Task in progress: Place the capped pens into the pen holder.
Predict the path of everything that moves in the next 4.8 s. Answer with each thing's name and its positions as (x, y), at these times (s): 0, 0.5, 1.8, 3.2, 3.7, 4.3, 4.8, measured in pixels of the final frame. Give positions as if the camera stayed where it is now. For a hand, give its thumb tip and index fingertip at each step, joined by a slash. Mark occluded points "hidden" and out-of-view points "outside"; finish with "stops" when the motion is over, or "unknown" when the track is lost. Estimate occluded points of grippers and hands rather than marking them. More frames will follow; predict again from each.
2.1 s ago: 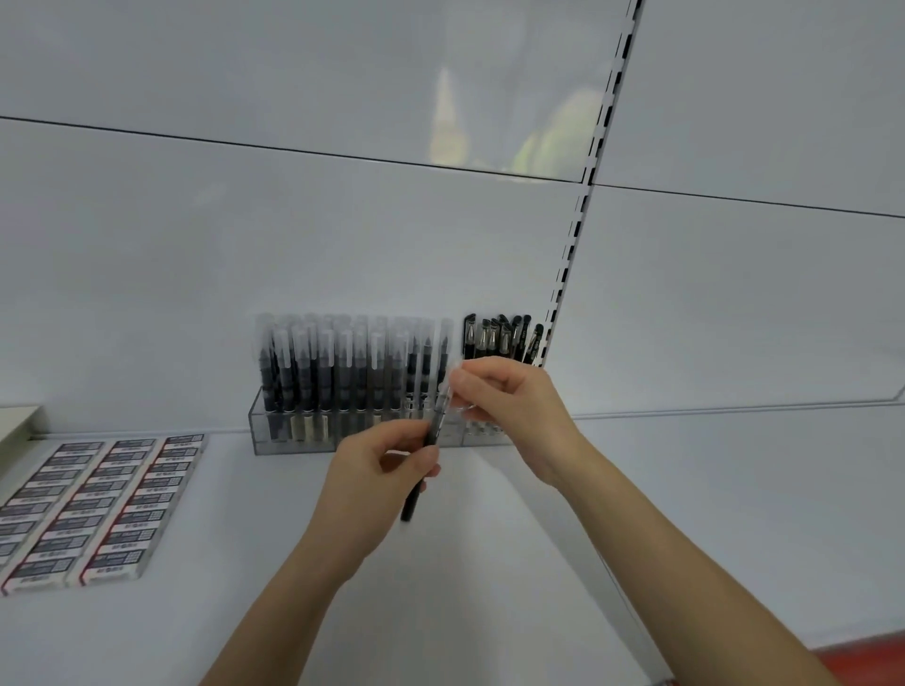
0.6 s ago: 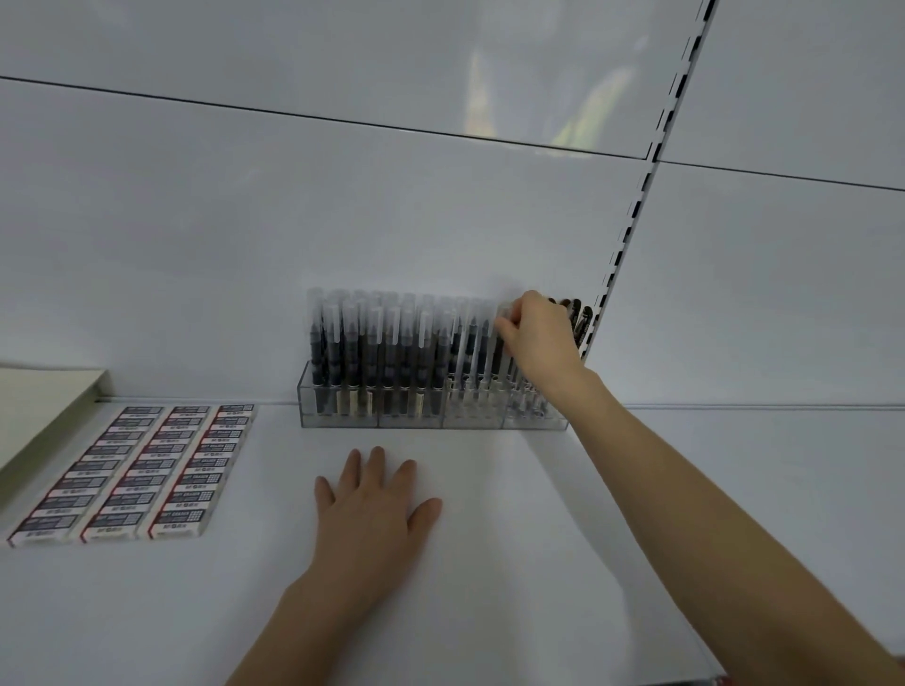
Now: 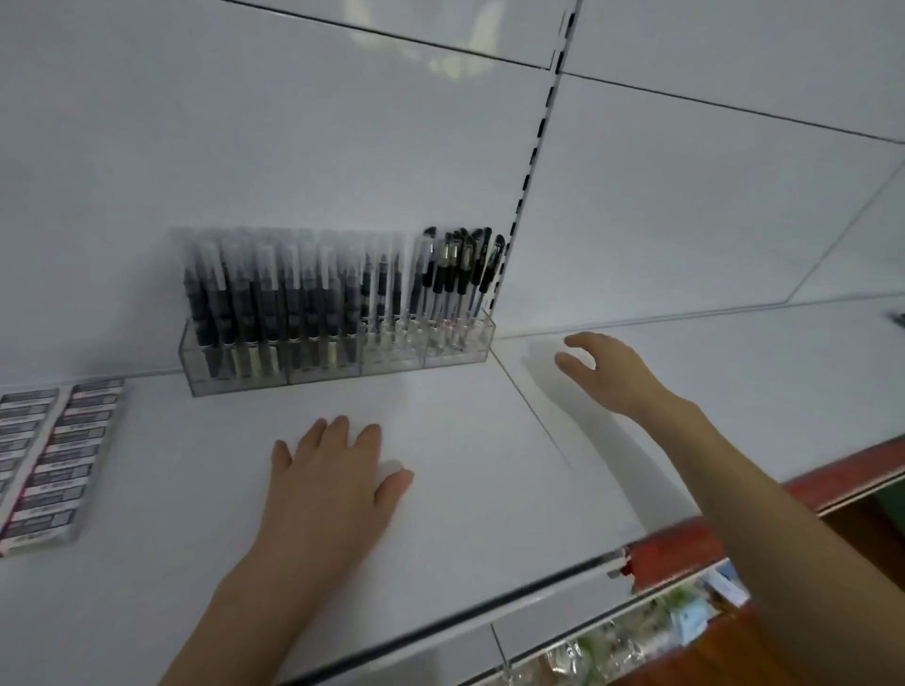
left hand: (402, 459)/(376, 412) (880, 529)/(752, 452) outside outside outside outside outside
right hand: (556, 350)/(563, 333) outside outside outside outside outside outside

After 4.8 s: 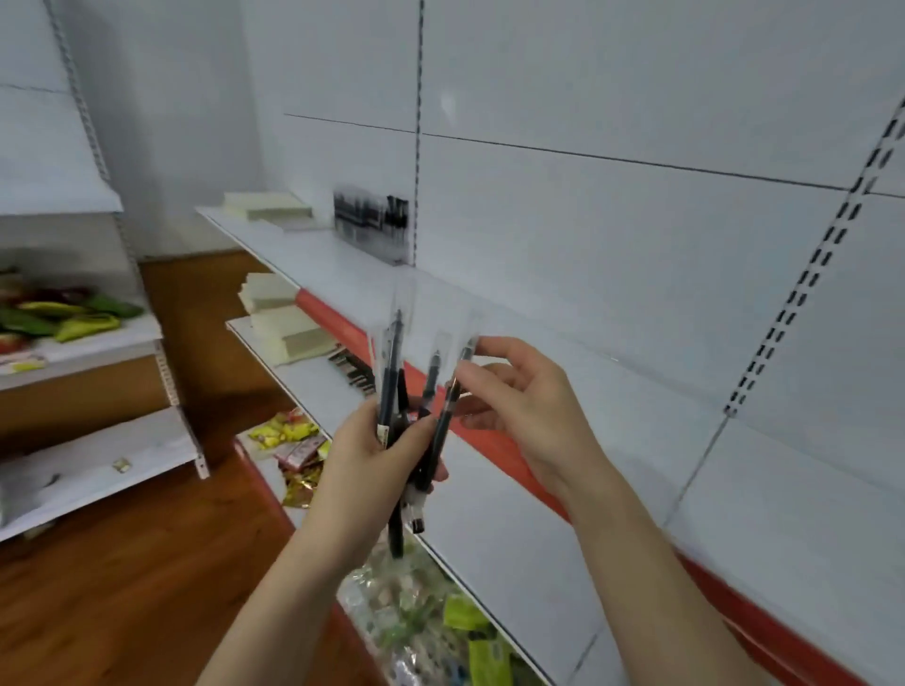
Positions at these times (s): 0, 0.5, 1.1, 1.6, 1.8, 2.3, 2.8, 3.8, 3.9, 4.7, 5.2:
bunch of capped pens: (396, 431) (124, 355) (148, 247) (206, 216) (235, 218) (276, 208) (296, 200) (305, 202) (304, 202) (298, 200) (308, 202)
black pen with clear cap: (445, 416) (267, 305) (306, 231) (343, 213) (351, 214) (367, 202) (366, 218) hidden hidden hidden hidden
black pen with clear cap: hidden hidden hidden hidden hidden hidden hidden (318, 191) (330, 186) (368, 214) hidden
left hand: (433, 410)/(435, 408) (156, 343)/(165, 342) (166, 244)/(170, 243) (218, 211)/(223, 213) (244, 215)/(248, 216) (286, 202)/(288, 204) (303, 197)/(307, 196) (309, 199)/(313, 198) (309, 198)/(312, 199) (303, 198)/(306, 197) (311, 201)/(316, 198)
right hand: (455, 366)/(456, 348) (272, 274)/(285, 267) (304, 219)/(312, 216) (343, 203)/(350, 199) (356, 200)/(361, 197) (367, 188)/(375, 186) (367, 210)/(374, 213) (329, 178)/(328, 176) (339, 173)/(337, 170) (372, 202)/(375, 205) (327, 187)/(326, 190)

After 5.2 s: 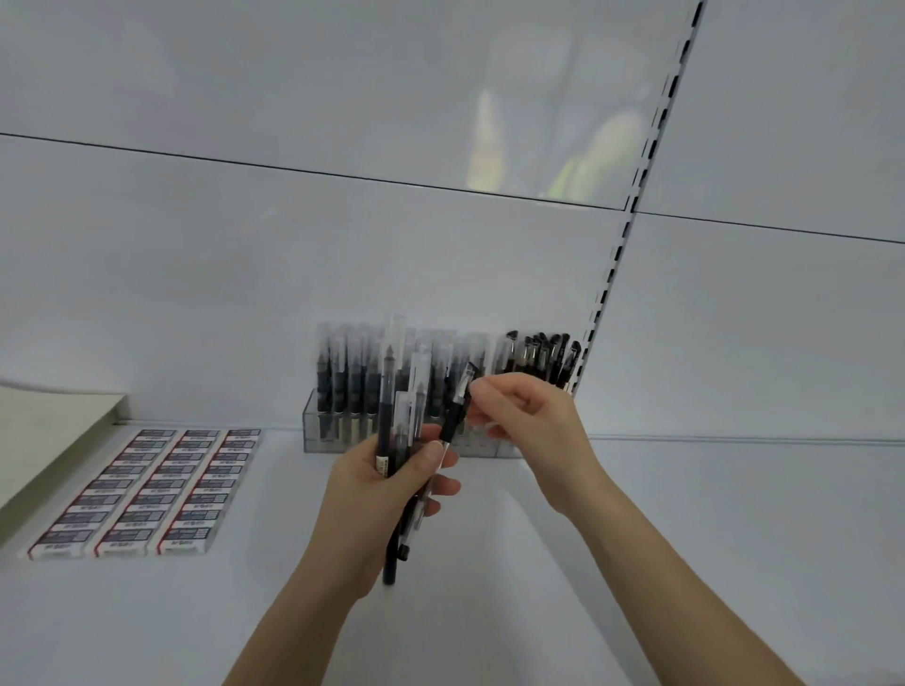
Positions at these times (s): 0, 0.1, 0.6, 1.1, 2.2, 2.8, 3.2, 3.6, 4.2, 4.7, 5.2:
bunch of capped pens: (400, 446) (413, 444) (381, 452) (390, 458) (375, 458) (355, 462) (412, 458) hidden hidden hidden hidden
gel pen with black grip and cap: (443, 441) (458, 441) (545, 358) (528, 365) hidden hidden hidden hidden hidden hidden hidden
black pen with clear cap: hidden hidden (401, 432) (423, 438) (524, 347) (490, 387) hidden hidden hidden hidden hidden
black pen with clear cap and label: hidden hidden hidden hidden hidden (371, 466) (430, 468) (520, 378) (505, 366) (502, 372) (495, 387)
black pen with clear cap: hidden hidden hidden hidden (372, 426) (346, 433) (406, 434) (368, 435) stops
left hand: (435, 443)/(442, 426) (452, 440)/(457, 423) (409, 435)/(421, 435) (418, 452)/(426, 439) (401, 446)/(419, 435) (380, 458)/(385, 450) (430, 464)/(441, 456) (392, 449)/(409, 456) (356, 447)/(384, 456) (357, 443)/(385, 452) (355, 449)/(376, 462)
right hand: (471, 385)/(465, 391) (473, 393)/(477, 394) (564, 326)/(568, 325) (539, 324)/(541, 330) (547, 309)/(539, 323) (490, 357)/(494, 374) (462, 400)/(458, 401) (545, 325)/(541, 319) (520, 305)/(523, 294) (507, 323)/(509, 317) (512, 358)/(513, 376)

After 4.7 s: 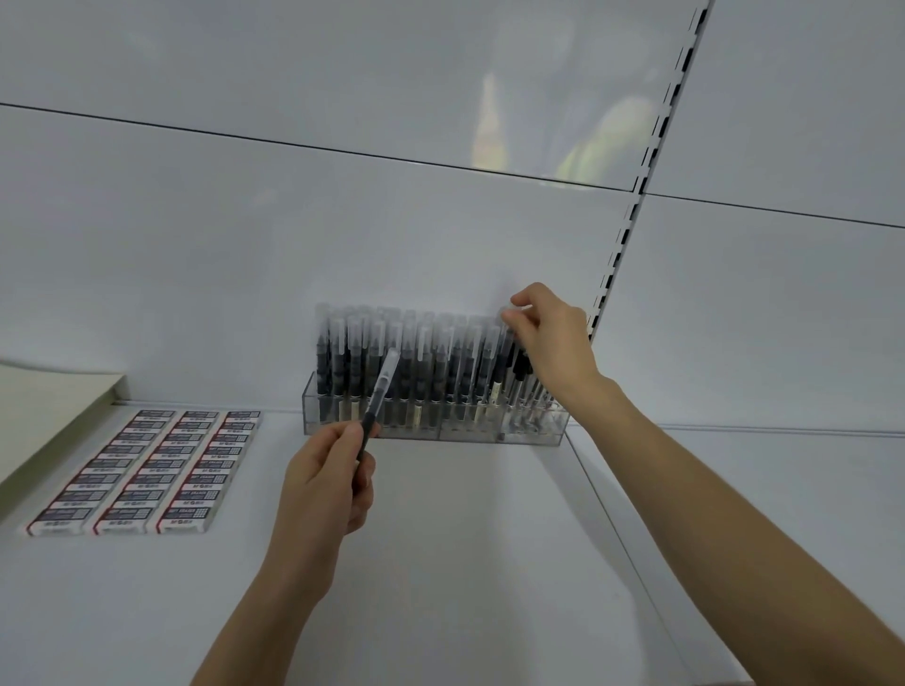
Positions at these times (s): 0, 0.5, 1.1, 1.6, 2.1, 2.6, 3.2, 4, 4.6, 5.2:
black pen with clear cap: (369, 417) (365, 419) (459, 396) (464, 349) (461, 346) (460, 368) hidden hidden hidden hidden
left hand: (357, 426)/(385, 435) (354, 431)/(375, 444) (423, 454)/(435, 439) (380, 535)/(380, 488) (381, 555)/(367, 565) (380, 556)/(365, 572) (412, 531)/(409, 481) outside outside outside
right hand: (510, 307)/(512, 301) (515, 343)/(515, 360) (479, 341)/(481, 320) (473, 292)/(472, 275) (470, 291)/(471, 276) (463, 334)/(463, 321) (583, 443)/(586, 426) outside outside outside

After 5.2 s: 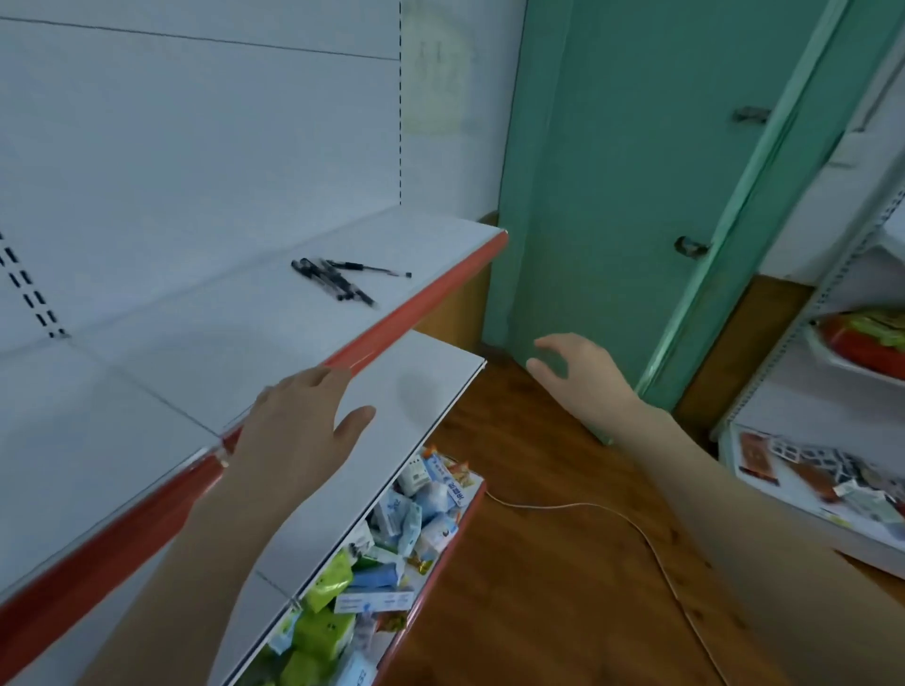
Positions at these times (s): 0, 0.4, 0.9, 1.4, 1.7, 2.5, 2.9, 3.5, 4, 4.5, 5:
bunch of capped pens: (330, 280) (330, 280) (330, 280) (333, 278) (319, 264) (344, 304) outside hidden hidden hidden hidden
gel pen with black grip and cap: (371, 269) (371, 269) (371, 269) (360, 256) (360, 245) (294, 226) (73, 610) hidden hidden hidden hidden
left hand: (363, 408)/(343, 382) (411, 337)/(378, 330) (370, 280)/(341, 277) (346, 277)/(330, 276) (332, 273)/(315, 272) (344, 264)/(336, 269) (279, 657)/(242, 685) unknown
right hand: (530, 357)/(533, 338) (499, 260)/(492, 252) (395, 237)/(387, 231) (361, 258)/(354, 256) (364, 243)/(358, 250) (301, 239)/(291, 245) (28, 588)/outside unknown

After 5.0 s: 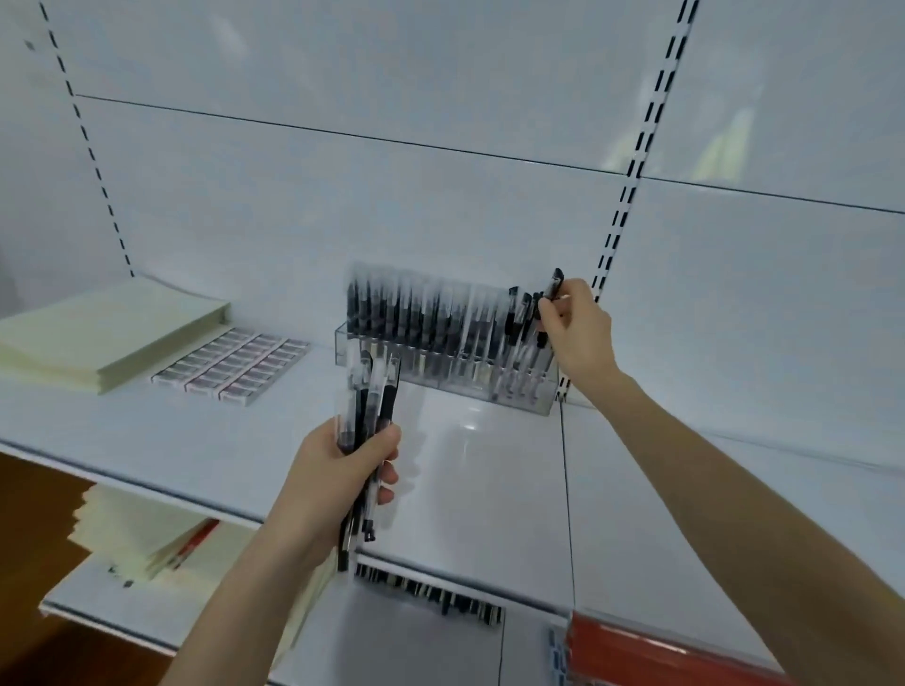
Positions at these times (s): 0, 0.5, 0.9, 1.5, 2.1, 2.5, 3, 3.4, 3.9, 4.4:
bunch of capped pens: (362, 453) (387, 388) (396, 358) (402, 368) (411, 364) (430, 363) (398, 364) (397, 364) (406, 344) (381, 337)
gel pen with black grip and cap: (539, 325) (526, 339) hidden hidden hidden hidden hidden hidden hidden hidden
gel pen with black grip and cap: hidden hidden (436, 345) (556, 297) (539, 336) hidden hidden hidden hidden hidden
gel pen with black grip and cap: hidden hidden hidden hidden (435, 369) (479, 354) (559, 319) (554, 329) (522, 330) hidden
black pen with clear cap and label: hidden hidden hidden hidden hidden hidden hidden (416, 354) (431, 344) (474, 303)
left hand: (398, 427)/(398, 431) (420, 372)/(423, 370) (426, 350)/(437, 340) (428, 354)/(440, 349) (436, 356)/(446, 352) (460, 360)/(467, 355) (420, 343)/(435, 337) (420, 348)/(434, 334) (431, 331)/(441, 320) (408, 321)/(418, 319)
right hand: (545, 299)/(547, 296) (520, 325)/(528, 329) (462, 311)/(457, 322) (572, 271)/(569, 273) (538, 316)/(543, 319) (490, 319)/(485, 325) (571, 293)/(572, 294) (566, 304)/(565, 306) (537, 299)/(528, 308) (498, 260)/(496, 258)

